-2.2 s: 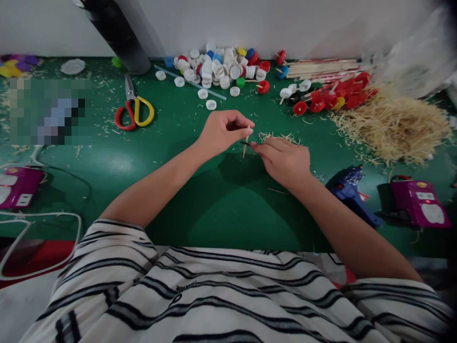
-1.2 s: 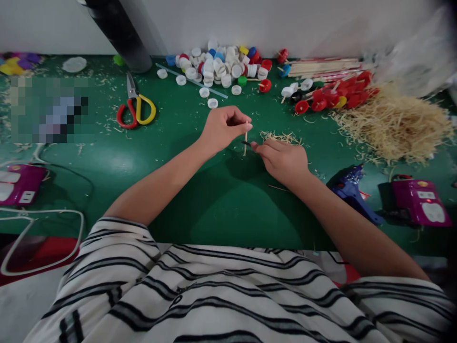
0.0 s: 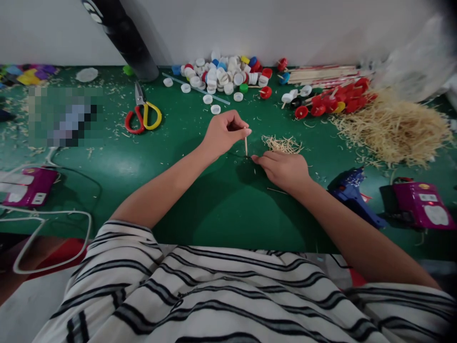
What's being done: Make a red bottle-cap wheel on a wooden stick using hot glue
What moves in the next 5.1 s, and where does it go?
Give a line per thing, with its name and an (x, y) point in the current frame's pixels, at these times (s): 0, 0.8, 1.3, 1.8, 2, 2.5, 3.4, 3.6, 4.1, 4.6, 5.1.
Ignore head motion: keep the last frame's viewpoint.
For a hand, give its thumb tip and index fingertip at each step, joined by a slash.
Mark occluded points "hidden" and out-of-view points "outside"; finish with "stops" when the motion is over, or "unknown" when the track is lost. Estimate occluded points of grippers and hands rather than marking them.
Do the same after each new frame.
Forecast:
black craft knife: (253, 158) (253, 149) (252, 151) (252, 157) (253, 150) (251, 156) (252, 152) (252, 153) (254, 148) stops
right hand: (256, 160)/(257, 163) (257, 153)/(257, 156) (257, 154)/(256, 158) (257, 157)/(255, 160) (259, 153)/(252, 151) (256, 157)/(254, 160) (257, 153)/(256, 157) (255, 155)/(259, 161) (258, 150)/(260, 156) stops

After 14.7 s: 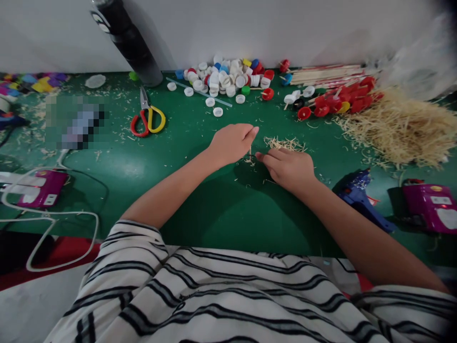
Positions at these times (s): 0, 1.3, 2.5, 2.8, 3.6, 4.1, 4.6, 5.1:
short wooden stick: (251, 151) (252, 152) (261, 153) (260, 153) (259, 149) (259, 148) (260, 152) (259, 152)
black craft knife: (257, 156) (259, 156) (266, 158) (266, 155) (265, 150) (263, 157) (267, 151) (267, 151)
left hand: (258, 128)/(243, 142) (259, 134)/(247, 145) (271, 136)/(259, 147) (268, 135)/(257, 143) stops
right hand: (262, 158)/(263, 162) (262, 158)/(267, 165) (272, 162)/(267, 162) (271, 155)/(270, 160) (270, 152)/(267, 156) (267, 160)/(270, 165) (272, 151)/(270, 157) (271, 156)/(271, 160)

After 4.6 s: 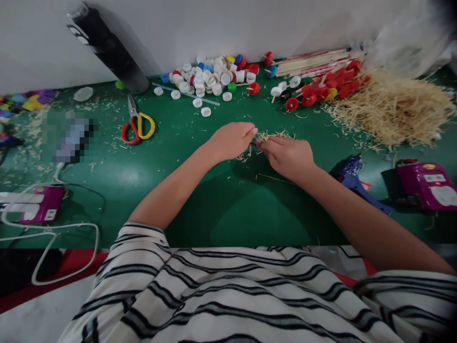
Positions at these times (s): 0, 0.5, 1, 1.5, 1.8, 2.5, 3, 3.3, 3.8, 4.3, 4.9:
left hand: (255, 129)/(245, 139) (253, 129)/(243, 139) (255, 129)/(243, 140) (253, 129)/(240, 139) (256, 129)/(241, 139) (257, 128)/(241, 140) (259, 130)/(239, 138) (257, 129)/(238, 139) stops
right hand: (262, 146)/(262, 152) (261, 151)/(263, 155) (261, 146)/(259, 150) (262, 155)/(262, 158) (260, 148)/(260, 152) (260, 148)/(261, 152) (260, 152)/(261, 154) (259, 153)/(264, 158) (262, 146)/(264, 152) (261, 145)/(263, 150) (263, 152)/(264, 156)

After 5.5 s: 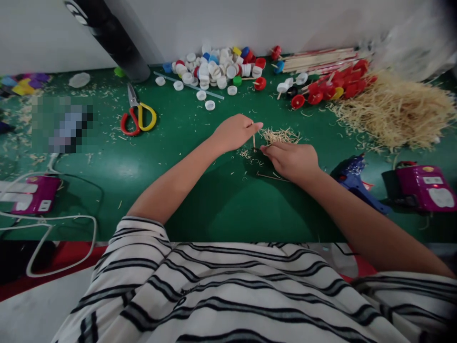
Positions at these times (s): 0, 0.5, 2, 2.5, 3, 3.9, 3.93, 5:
short wooden stick: (254, 140) (254, 140) (256, 141) (255, 144) (255, 145) (254, 136) (255, 136) (261, 133)
black craft knife: (262, 149) (261, 149) (263, 149) (262, 147) (264, 145) (281, 146) (282, 146) (274, 151)
left hand: (262, 124)/(243, 131) (262, 123)/(246, 133) (258, 125)/(250, 136) (259, 126)/(251, 137) (258, 126)/(250, 137) (255, 117)/(246, 128) (255, 117)/(246, 128) (256, 113)/(247, 125)
right hand: (267, 152)/(267, 156) (264, 151)/(266, 155) (266, 152)/(267, 155) (268, 148)/(266, 152) (269, 148)/(265, 149) (277, 146)/(272, 142) (276, 146)/(272, 142) (266, 152)/(263, 149)

